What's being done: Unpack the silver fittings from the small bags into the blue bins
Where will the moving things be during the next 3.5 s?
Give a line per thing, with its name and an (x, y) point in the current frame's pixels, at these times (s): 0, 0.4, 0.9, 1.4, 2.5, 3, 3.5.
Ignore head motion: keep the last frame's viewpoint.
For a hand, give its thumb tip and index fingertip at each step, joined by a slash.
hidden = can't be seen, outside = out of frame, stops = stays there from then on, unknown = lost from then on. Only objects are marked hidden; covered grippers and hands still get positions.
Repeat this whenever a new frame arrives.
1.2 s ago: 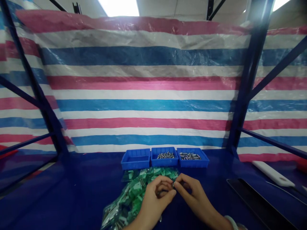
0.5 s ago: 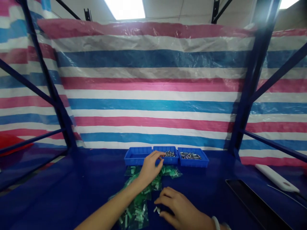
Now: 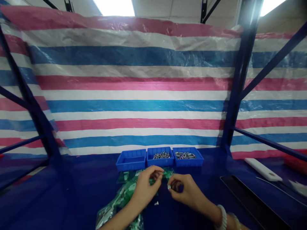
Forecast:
small silver fitting: (156, 203) (156, 203) (156, 203) (156, 203) (156, 203) (162, 201) (167, 199)
left hand: (161, 176)/(164, 174) (170, 193)/(169, 193) (169, 189)/(168, 187) (171, 185)/(169, 186) (163, 154)/(165, 147) (150, 172)/(154, 168) (166, 197)/(167, 188)
right hand: (171, 190)/(168, 189) (176, 195)/(171, 195) (173, 191)/(168, 188) (173, 187)/(168, 192) (166, 183)/(166, 189) (153, 201)/(154, 202) (172, 191)/(169, 192)

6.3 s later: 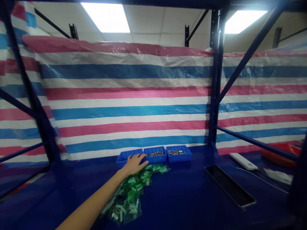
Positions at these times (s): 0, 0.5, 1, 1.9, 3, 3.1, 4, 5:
small green bag of fittings: (163, 169) (163, 169) (163, 169) (163, 169) (160, 183) (160, 186) (143, 155) hidden
left hand: (148, 162)/(148, 158) (135, 158)/(134, 148) (114, 163)/(114, 155) (118, 166)/(119, 159) (156, 183)/(154, 181) (153, 183)/(155, 185) (141, 157)/(140, 153) (139, 154)/(139, 152)

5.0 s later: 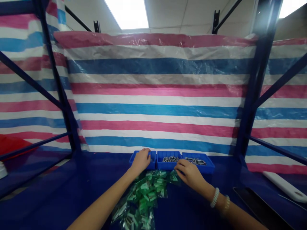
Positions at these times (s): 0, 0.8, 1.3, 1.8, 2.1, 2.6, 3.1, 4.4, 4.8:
small green bag of fittings: (173, 176) (169, 174) (146, 152) (149, 157) (148, 159) (148, 159) (148, 159) hidden hidden
small green bag of fittings: hidden hidden (174, 178) (174, 178) (174, 178) (166, 178) (168, 176) (149, 159) (149, 159)
small green bag of fittings: hidden hidden hidden hidden hidden hidden hidden (162, 175) (168, 173)
left hand: (153, 156)/(154, 153) (162, 181)/(168, 185) (145, 147)/(145, 145) (150, 157)/(152, 153) (159, 172)/(163, 168) (166, 177)/(161, 167) (160, 181)/(165, 187) (148, 156)/(147, 149) (161, 173)/(160, 167)
right hand: (177, 171)/(174, 172) (179, 175)/(175, 179) (181, 166)/(178, 166) (176, 182)/(175, 177) (177, 177)/(179, 173) (169, 180)/(169, 167) (177, 178)/(174, 184) (170, 177)/(162, 173) (171, 169)/(172, 172)

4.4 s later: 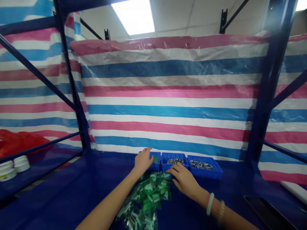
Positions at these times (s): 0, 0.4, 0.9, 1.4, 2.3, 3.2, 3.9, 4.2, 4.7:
small green bag of fittings: (166, 176) (172, 175) (171, 183) (168, 178) (155, 158) (155, 158) (155, 158) hidden hidden
small green bag of fittings: hidden hidden hidden hidden hidden (172, 180) (171, 178) (153, 155) (155, 158)
left hand: (153, 156)/(152, 150) (165, 174)/(164, 168) (164, 185)/(166, 193) (163, 176)/(161, 175) (155, 157)/(154, 152) (173, 180)/(169, 178) (163, 176)/(165, 177) (152, 148)/(151, 148) (155, 151)/(154, 149)
right hand: (174, 178)/(167, 174) (176, 171)/(176, 173) (179, 184)/(176, 188) (177, 179)/(175, 173) (174, 192)/(162, 185) (176, 181)/(176, 178) (183, 181)/(178, 181) (181, 175)/(177, 173) (172, 200)/(162, 186)

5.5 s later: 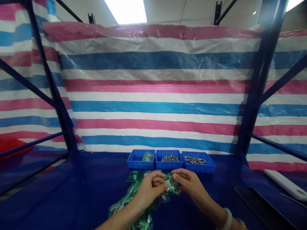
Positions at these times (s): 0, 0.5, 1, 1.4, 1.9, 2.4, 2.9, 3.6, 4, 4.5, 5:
small green bag of fittings: (171, 184) (172, 188) (147, 149) (149, 155) (149, 155) (149, 155) (149, 155) (149, 155) hidden hidden hidden
small green bag of fittings: hidden hidden (157, 173) (157, 173) (169, 165) (169, 176) (170, 179) (164, 168) (148, 153) (148, 158) (148, 158)
small green bag of fittings: hidden hidden (162, 194) (162, 194) (162, 194) (162, 194) (162, 194) (162, 194) (162, 194) (161, 194) (168, 186)
left hand: (170, 184)/(167, 180) (165, 193)/(170, 198) (144, 145)/(144, 143) (146, 151)/(145, 145) (163, 168)/(161, 163) (169, 178)/(167, 177) (169, 177)/(166, 170) (155, 170)/(162, 168) (147, 147)/(146, 145) (147, 160)/(152, 154) (165, 180)/(163, 182)
right hand: (172, 175)/(171, 176) (180, 188)/(174, 193) (178, 177)/(171, 170) (174, 186)/(162, 181) (175, 170)/(172, 165) (172, 175)/(173, 177) (170, 178)/(176, 180) (180, 174)/(177, 171) (177, 174)/(175, 175) (167, 198)/(162, 195) (172, 178)/(167, 178)

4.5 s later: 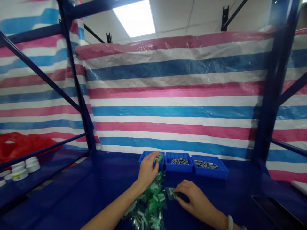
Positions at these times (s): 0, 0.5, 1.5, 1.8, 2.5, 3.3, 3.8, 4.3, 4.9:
small green bag of fittings: (171, 193) (178, 185) (159, 152) (159, 156) stops
small green bag of fittings: hidden hidden (160, 175) (160, 175) (168, 177) (178, 179) (171, 177) (149, 157) (149, 159)
left hand: (158, 160)/(162, 154) (175, 179)/(173, 181) (157, 147)/(157, 147) (158, 150)/(157, 148) (167, 178)/(164, 172) (177, 173)/(173, 174) (163, 176)/(163, 179) (149, 149)/(148, 146) (161, 176)/(157, 172)
right hand: (177, 197)/(172, 194) (182, 177)/(177, 178) (189, 176)/(184, 176) (188, 176)/(184, 176) (189, 178)/(183, 176) (180, 180)/(183, 181) (190, 185)/(180, 185) (183, 185)/(178, 186) (181, 193)/(174, 192)

